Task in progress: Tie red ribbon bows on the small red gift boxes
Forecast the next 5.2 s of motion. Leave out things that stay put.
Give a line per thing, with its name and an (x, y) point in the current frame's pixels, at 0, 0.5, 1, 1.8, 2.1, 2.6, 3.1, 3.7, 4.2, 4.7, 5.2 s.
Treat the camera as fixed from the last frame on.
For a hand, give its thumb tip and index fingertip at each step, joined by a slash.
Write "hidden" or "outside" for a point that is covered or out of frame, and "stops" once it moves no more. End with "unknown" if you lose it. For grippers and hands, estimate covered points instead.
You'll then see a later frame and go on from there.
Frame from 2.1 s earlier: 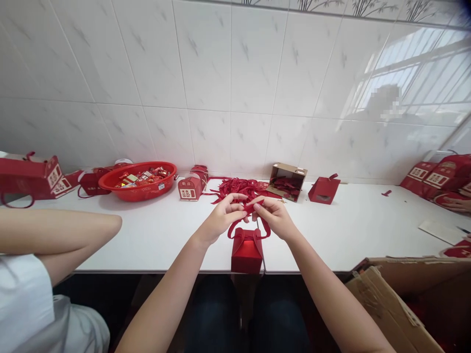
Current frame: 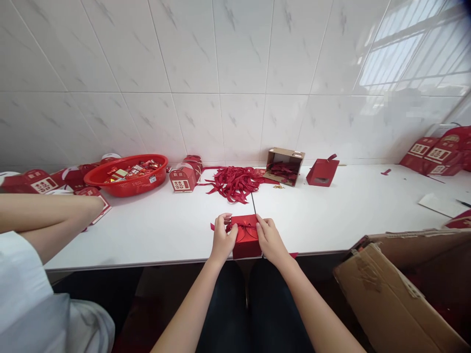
red satin ribbon: (246, 227) (246, 228) (248, 226) (249, 228) (249, 229) (251, 225) (251, 223) (241, 225) (234, 233) (237, 233) (243, 230)
left hand: (234, 225)/(232, 218) (236, 225)/(232, 219) (237, 226)/(226, 236) (237, 229)/(223, 237) (235, 228)/(226, 225) (251, 226)/(250, 222) (252, 219)/(247, 220) (237, 225)/(241, 224) (231, 233)/(238, 226) (224, 227)/(221, 225) (234, 226)/(227, 238)
right hand: (258, 224)/(253, 215) (256, 225)/(254, 215) (258, 226)/(263, 227) (266, 220)/(273, 230) (266, 229)/(273, 240) (264, 226)/(258, 232) (257, 225)/(254, 220) (248, 225)/(244, 231) (239, 231)/(235, 236) (247, 225)/(243, 229) (250, 225)/(245, 230)

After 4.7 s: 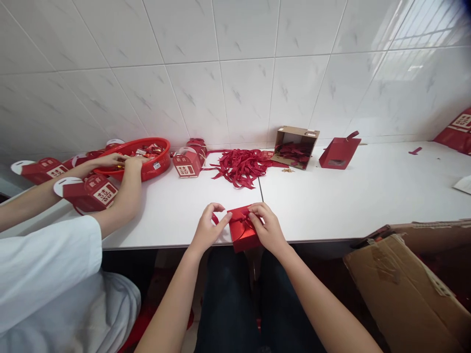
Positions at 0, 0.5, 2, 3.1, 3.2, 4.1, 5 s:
hexagonal red gift box: (244, 228) (248, 229) (245, 233) (251, 228) (251, 229) (254, 234) (251, 234)
red satin ribbon: (242, 220) (248, 216) (244, 216) (251, 211) (253, 212) (255, 219) (251, 222)
left hand: (228, 214)/(225, 212) (238, 213)/(232, 224) (244, 222)/(241, 222) (251, 215)/(250, 214) (253, 215)/(252, 214) (249, 216)/(254, 217) (246, 220)/(247, 220)
right hand: (252, 213)/(248, 216) (255, 213)/(251, 217) (247, 213)/(250, 210) (256, 212)/(251, 212) (257, 212)/(252, 213) (261, 214)/(258, 202) (265, 220)/(247, 229)

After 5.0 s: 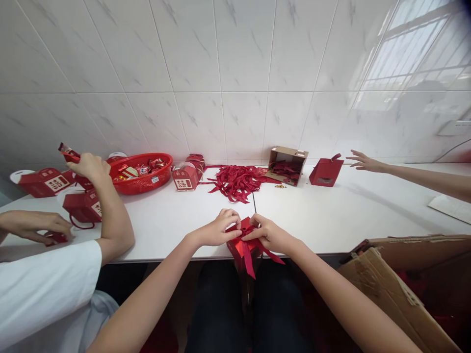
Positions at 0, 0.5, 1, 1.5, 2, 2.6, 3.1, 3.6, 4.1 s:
left hand: (240, 233)/(241, 233) (242, 238)/(242, 234) (242, 232)/(236, 232) (249, 226)/(246, 228) (249, 230)/(244, 233) (248, 231)/(244, 229) (249, 232)/(246, 231) (248, 230)/(241, 232) (248, 236)/(245, 238)
right hand: (258, 233)/(241, 241) (258, 233)/(242, 241) (259, 232)/(242, 240) (255, 227)/(257, 224) (256, 224)/(264, 221) (257, 227)/(256, 224) (254, 226)/(256, 227) (252, 224)/(263, 235) (254, 227)/(265, 237)

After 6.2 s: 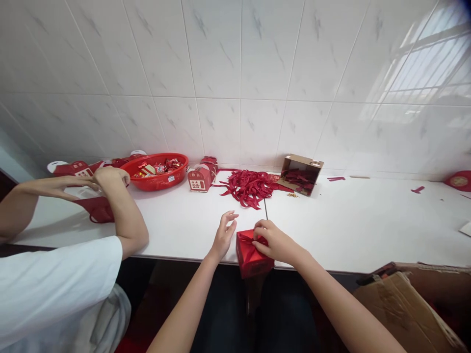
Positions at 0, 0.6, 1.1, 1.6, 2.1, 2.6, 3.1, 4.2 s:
hexagonal red gift box: (254, 253) (361, 199) stops
red satin ribbon: (254, 240) (366, 190) stops
red satin ribbon: hidden hidden hidden hidden (227, 189) (223, 205) (221, 224) (235, 293)
left hand: (234, 223)/(236, 215) (226, 232)/(225, 226) (225, 231)/(226, 228) (233, 226)/(230, 218) (225, 194)/(225, 196) (217, 214)/(218, 214) (214, 238)/(214, 240) (195, 294)/(187, 305)
right hand: (256, 243)/(256, 244) (292, 213)/(290, 212) (312, 206)/(315, 202) (308, 208)/(311, 205) (308, 207)/(310, 205) (309, 209)/(311, 206) (307, 228)/(314, 221) (288, 284)/(280, 281)

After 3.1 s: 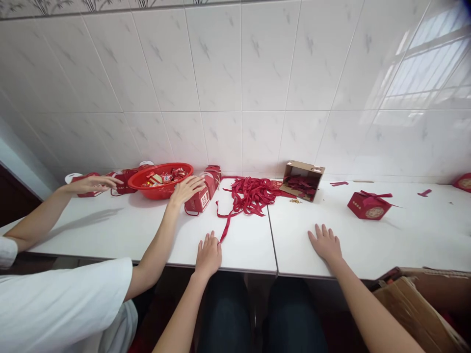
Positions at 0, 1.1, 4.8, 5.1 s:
red satin ribbon: (225, 229) (240, 297) (234, 316) (239, 301)
house-shaped red gift box: (197, 199) (197, 199) (232, 240) (240, 246)
left hand: (218, 244)/(219, 246) (201, 298)/(194, 308) (225, 238)/(217, 216) (235, 237)/(239, 234)
right hand: (310, 233)/(317, 226) (291, 288)/(284, 286) (289, 294)/(289, 309) (276, 254)/(267, 249)

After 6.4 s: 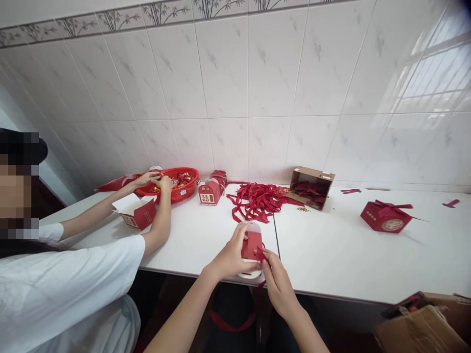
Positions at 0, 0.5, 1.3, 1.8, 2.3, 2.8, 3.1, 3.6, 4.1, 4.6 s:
red satin ribbon: (235, 330) (238, 321) (242, 321) (242, 321) (241, 321) (244, 320) (254, 301) stops
left hand: (259, 265)/(253, 226) (249, 259)/(254, 246) (247, 250)/(254, 242) (248, 250)/(254, 244) (253, 255)/(256, 249) (253, 250)/(255, 246) (253, 252)/(256, 247) (252, 255)/(257, 252) stops
right hand: (264, 262)/(257, 250) (274, 257)/(266, 261) (256, 259)/(251, 259) (256, 258)/(251, 265) (255, 256)/(251, 267) (260, 256)/(257, 259) (258, 252)/(254, 242) (253, 255)/(247, 255) (254, 246)/(246, 249) (251, 253)/(249, 259)

